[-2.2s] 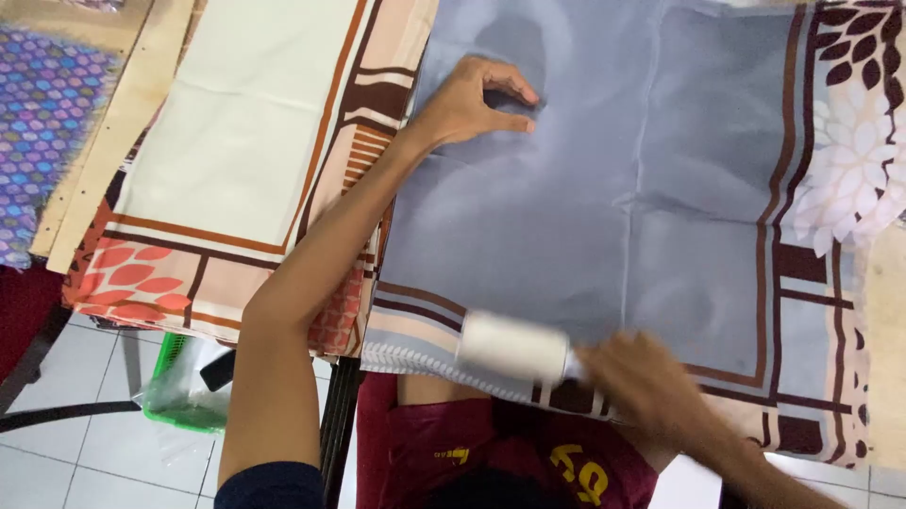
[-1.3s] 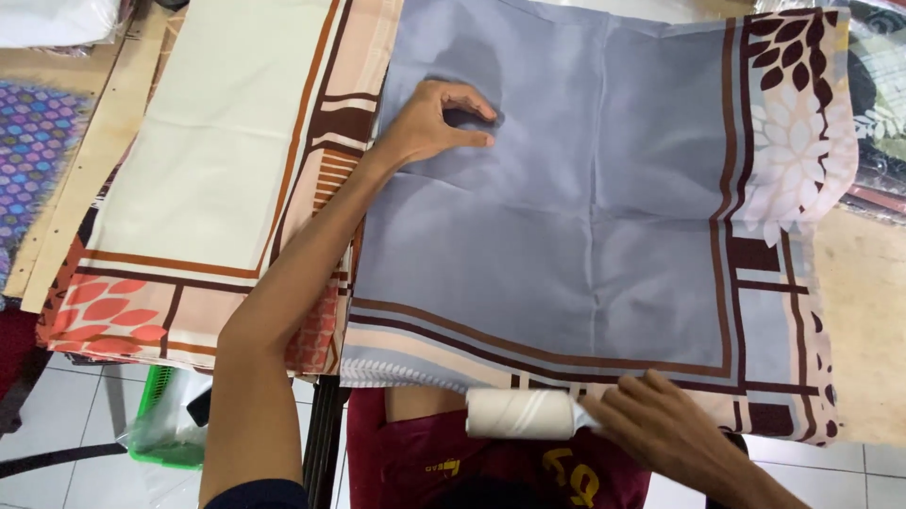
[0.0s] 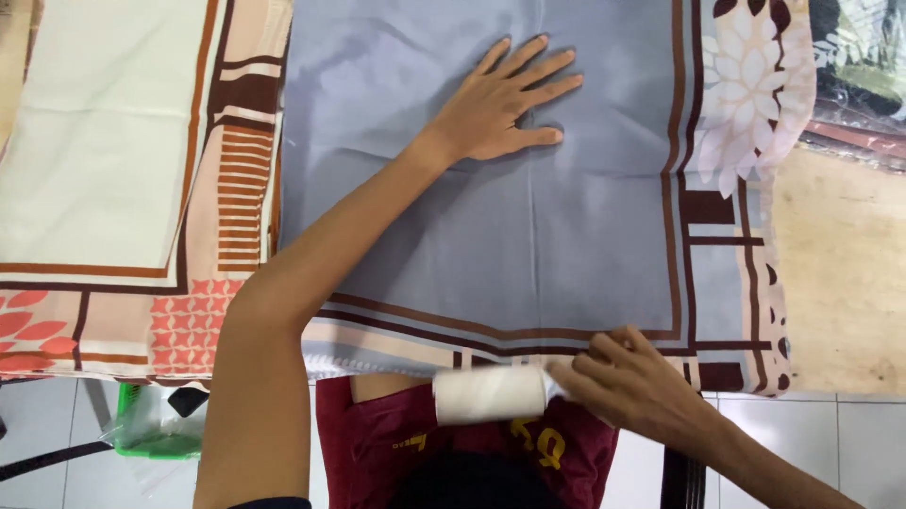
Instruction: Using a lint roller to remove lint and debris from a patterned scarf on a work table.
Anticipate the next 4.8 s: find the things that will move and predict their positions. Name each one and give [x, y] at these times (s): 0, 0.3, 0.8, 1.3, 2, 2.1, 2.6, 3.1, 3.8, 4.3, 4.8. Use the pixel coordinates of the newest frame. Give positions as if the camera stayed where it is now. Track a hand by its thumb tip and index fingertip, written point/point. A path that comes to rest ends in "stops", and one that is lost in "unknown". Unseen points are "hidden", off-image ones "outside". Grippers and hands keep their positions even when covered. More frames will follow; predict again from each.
white lint roller: [507, 392] [579, 242] [569, 357] [634, 242] [689, 232] [679, 254] [744, 290] [740, 345] [727, 393] [666, 419] [739, 406]
left hand: [560, 134]/[581, 77] [582, 142]/[594, 89] [594, 145]/[623, 97] [650, 161]/[681, 109] [651, 168]/[686, 110] [653, 170]/[687, 112] [697, 175]/[739, 149] [746, 195]/[793, 181] [751, 200]/[803, 187] [653, 351]/[698, 284] [606, 391]/[662, 315]
right hand: [575, 395]/[551, 368] [638, 275]/[628, 244] [624, 377]/[611, 337] [691, 262]/[680, 243] [737, 250]/[740, 230] [732, 277]/[728, 251] [799, 314]/[802, 280] [793, 359]/[792, 336] [776, 407]/[778, 387] [650, 455]/[646, 444] [703, 431]/[697, 402]

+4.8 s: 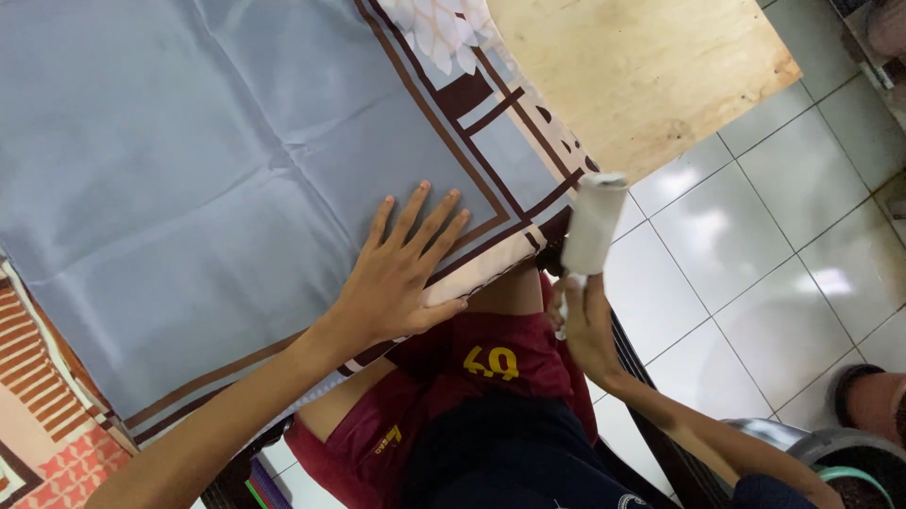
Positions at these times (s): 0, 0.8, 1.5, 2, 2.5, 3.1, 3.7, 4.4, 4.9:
white lint roller: [590, 239] [669, 179] [588, 226] [513, 162] [537, 51] [486, 85] [506, 168] [590, 144] [516, 224]
left hand: [471, 305]/[469, 214] [464, 289]/[490, 279] [451, 282]/[479, 274] [399, 190]/[349, 125] [393, 199]/[338, 122] [391, 197]/[337, 121] [388, 191]/[336, 110] stops
right hand: [575, 279]/[564, 257] [603, 203]/[599, 216] [599, 266]/[578, 269] [539, 223]/[546, 198] [564, 111]/[570, 95] [527, 134]/[528, 120] [539, 236]/[536, 208] [605, 213]/[614, 192] [557, 291]/[556, 268]

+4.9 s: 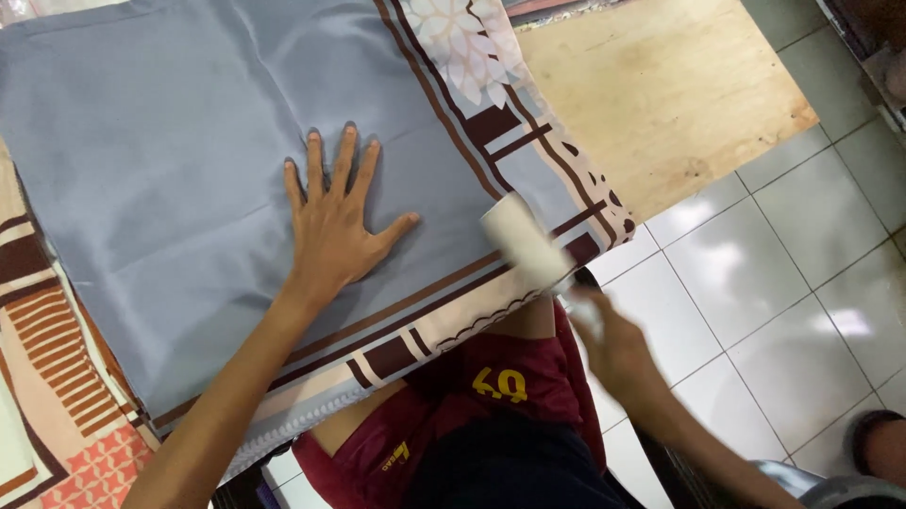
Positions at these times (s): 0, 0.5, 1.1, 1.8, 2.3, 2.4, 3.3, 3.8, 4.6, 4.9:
white lint roller: [535, 252] [505, 321] [538, 305] [491, 326] [556, 254] [479, 248] [369, 268] [338, 375] [267, 427] [225, 321]
left hand: [417, 217]/[374, 139] [415, 219]/[371, 141] [415, 219]/[373, 142] [417, 227]/[398, 163] [383, 210]/[366, 167] [314, 165]/[314, 166] [218, 201]/[216, 189] [116, 227]/[120, 201] [107, 243]/[102, 207] [101, 239]/[103, 206]
right hand: [574, 319]/[573, 297] [536, 375]/[543, 337] [546, 363]/[544, 332] [512, 378]/[508, 359] [576, 302]/[593, 276] [528, 281]/[530, 264] [425, 269]/[406, 246] [391, 349]/[362, 345] [312, 381]/[288, 382] [282, 309]/[264, 295]

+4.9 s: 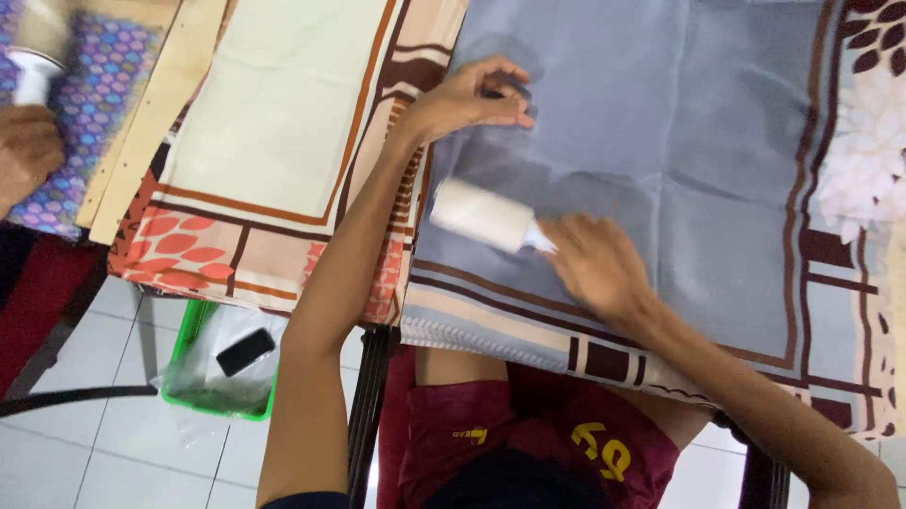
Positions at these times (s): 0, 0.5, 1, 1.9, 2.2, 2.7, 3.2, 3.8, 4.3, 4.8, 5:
white lint roller: [497, 222] [511, 314] [519, 361] [779, 430] [743, 425] [891, 492] [662, 359] [892, 402] outside [769, 426] [845, 460]
left hand: [526, 107]/[530, 85] [522, 83]/[533, 90] [475, 296]/[484, 294] [492, 277]/[482, 294] [498, 282]/[486, 285] [499, 278]/[484, 285] [661, 319]/[675, 266] [669, 335]/[671, 271] stops
right hand: [545, 248]/[542, 228] [544, 386]/[539, 356] [515, 414]/[507, 391] [729, 449]/[707, 439] [701, 455]/[683, 458] [817, 490]/[796, 480] [661, 435]/[665, 417] [851, 464]/[860, 460] [903, 505]/outside [729, 458]/[723, 441] [776, 461]/[771, 448]

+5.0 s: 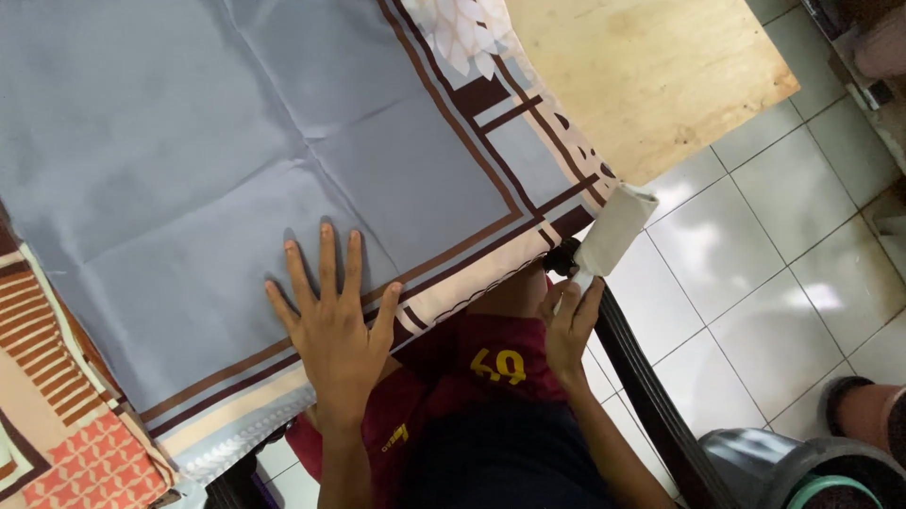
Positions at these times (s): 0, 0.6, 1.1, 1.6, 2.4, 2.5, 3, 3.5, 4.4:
white lint roller: [609, 242] [605, 260] [396, 184] [506, 93] [571, 69] [636, 38] [632, 26] [614, 26] [567, 46]
gray-blue floral-bordered scarf: [309, 147] [309, 147] [309, 147] [309, 147] [309, 147] [309, 147] [309, 147] [307, 168] [310, 210]
left hand: [399, 283]/[354, 230] [398, 287]/[351, 235] [330, 188]/[296, 141] [329, 167]/[298, 117] [326, 166]/[296, 117] [332, 158]/[292, 110] outside outside [182, 160]/[131, 110]
right hand: [573, 282]/[567, 274] [569, 304]/[562, 293] [435, 247]/[436, 230] [522, 158]/[524, 136] [579, 129]/[587, 113] [626, 115]/[641, 100] [611, 97]/[629, 91] [600, 99]/[624, 84] [591, 114]/[601, 76]

